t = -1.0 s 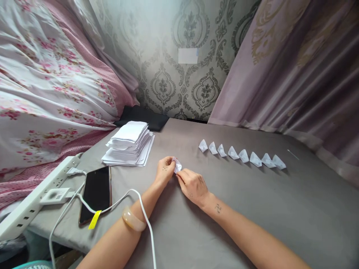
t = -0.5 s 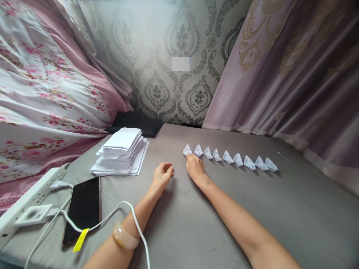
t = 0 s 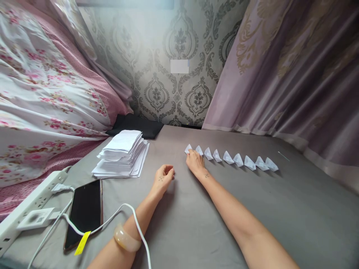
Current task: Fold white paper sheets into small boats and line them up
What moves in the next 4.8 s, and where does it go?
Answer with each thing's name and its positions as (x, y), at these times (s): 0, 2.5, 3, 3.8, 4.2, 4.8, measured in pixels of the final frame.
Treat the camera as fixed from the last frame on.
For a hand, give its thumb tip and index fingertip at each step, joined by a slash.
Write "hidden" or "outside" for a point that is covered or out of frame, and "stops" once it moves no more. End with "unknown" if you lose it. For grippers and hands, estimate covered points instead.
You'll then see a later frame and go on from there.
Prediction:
white paper sheet: (123, 140) (116, 139) (113, 140) (180, 182) (191, 186) (194, 179)
right hand: (190, 154)/(188, 152) (122, 144)/(125, 149) (118, 142)/(127, 146) (186, 200)/(183, 201) (197, 206)/(191, 204) (196, 199)/(194, 194)

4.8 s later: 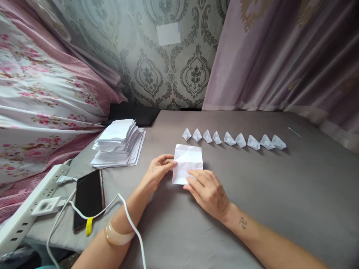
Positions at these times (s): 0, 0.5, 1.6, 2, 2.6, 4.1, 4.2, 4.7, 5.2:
white paper sheet: (188, 164) (192, 160) (189, 162) (190, 162) (191, 156) (192, 168) (192, 168) (191, 165) (190, 164)
left hand: (177, 162)/(174, 158) (178, 162)/(177, 161) (178, 165)/(175, 170) (177, 170)/(188, 165) (183, 161)/(184, 163) (180, 176)/(191, 170) (181, 174)/(190, 171) (183, 172)/(185, 172) (184, 167)/(182, 172)
right hand: (191, 183)/(189, 178) (201, 165)/(204, 153) (199, 165)/(202, 172) (198, 166)/(198, 160) (205, 157)/(202, 155) (198, 164)/(194, 165) (200, 165)/(195, 167) (204, 178)/(194, 172) (197, 165)/(200, 170)

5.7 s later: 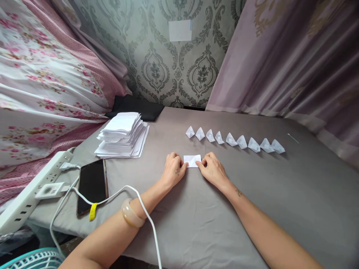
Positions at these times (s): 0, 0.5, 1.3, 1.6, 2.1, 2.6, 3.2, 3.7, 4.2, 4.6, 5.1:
white paper sheet: (192, 161) (192, 159) (192, 161) (193, 161) (192, 156) (186, 159) (187, 159) (186, 152) (188, 155) (189, 156) (185, 150)
left hand: (186, 164)/(183, 167) (186, 175)/(191, 168) (184, 166)/(184, 164) (187, 165)/(186, 162) (186, 166)/(189, 169) (178, 168)/(183, 164) (179, 171)/(184, 162) (185, 156)/(186, 154) (182, 154)/(182, 156) (181, 153)/(183, 155) (178, 156)/(181, 153)
right hand: (198, 162)/(203, 166) (196, 171)/(189, 166) (198, 167)/(200, 170) (198, 168)/(200, 166) (204, 166)/(196, 156) (196, 170)/(191, 161) (201, 169)/(194, 155) (200, 154)/(200, 148) (195, 158)/(193, 160) (196, 157)/(195, 160) (197, 159)/(203, 147)

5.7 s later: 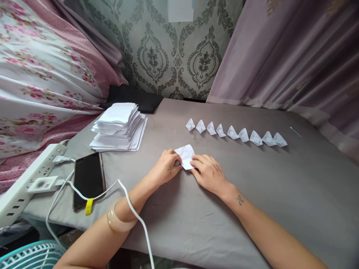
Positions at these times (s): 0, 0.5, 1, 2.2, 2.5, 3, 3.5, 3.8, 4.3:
left hand: (180, 165)/(182, 164) (180, 164)/(183, 165) (182, 161)/(182, 163) (182, 160)/(177, 149) (183, 161)/(183, 146) (176, 158)/(183, 158) (187, 167)/(188, 169) (188, 166)/(186, 168) (182, 161)/(180, 166)
right hand: (193, 167)/(190, 166) (194, 168)/(189, 169) (195, 161)/(194, 165) (193, 159)/(198, 163) (195, 154)/(198, 153) (190, 166)/(187, 159) (193, 160)/(189, 161) (198, 167)/(190, 166) (194, 163)/(193, 167)

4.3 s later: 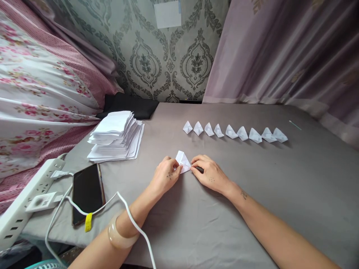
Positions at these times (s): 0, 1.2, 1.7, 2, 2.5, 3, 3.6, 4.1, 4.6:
left hand: (181, 166)/(180, 171) (177, 180)/(184, 178) (180, 169)/(182, 169) (182, 167)/(182, 170) (179, 162)/(179, 153) (180, 162)/(182, 159) (179, 160)/(182, 160) (178, 160)/(181, 163) (178, 160)/(174, 168)
right hand: (193, 167)/(192, 171) (198, 171)/(186, 170) (192, 176)/(183, 169) (190, 168)/(188, 171) (190, 161)/(190, 146) (190, 162)/(188, 157) (193, 157)/(189, 157) (196, 160)/(190, 162) (188, 162)/(186, 161)

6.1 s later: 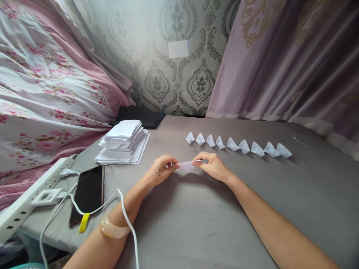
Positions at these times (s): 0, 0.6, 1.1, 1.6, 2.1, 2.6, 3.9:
left hand: (179, 165)/(179, 167) (178, 169)/(176, 173) (177, 167)/(174, 170) (176, 167)/(174, 171) (178, 171)/(186, 169) (183, 172)/(184, 175) (185, 160)/(187, 159)
right hand: (195, 162)/(193, 164) (196, 167)/(196, 172) (196, 165)/(198, 170) (196, 165)/(201, 172) (195, 167)/(188, 163) (201, 173)/(192, 171) (187, 160)/(186, 161)

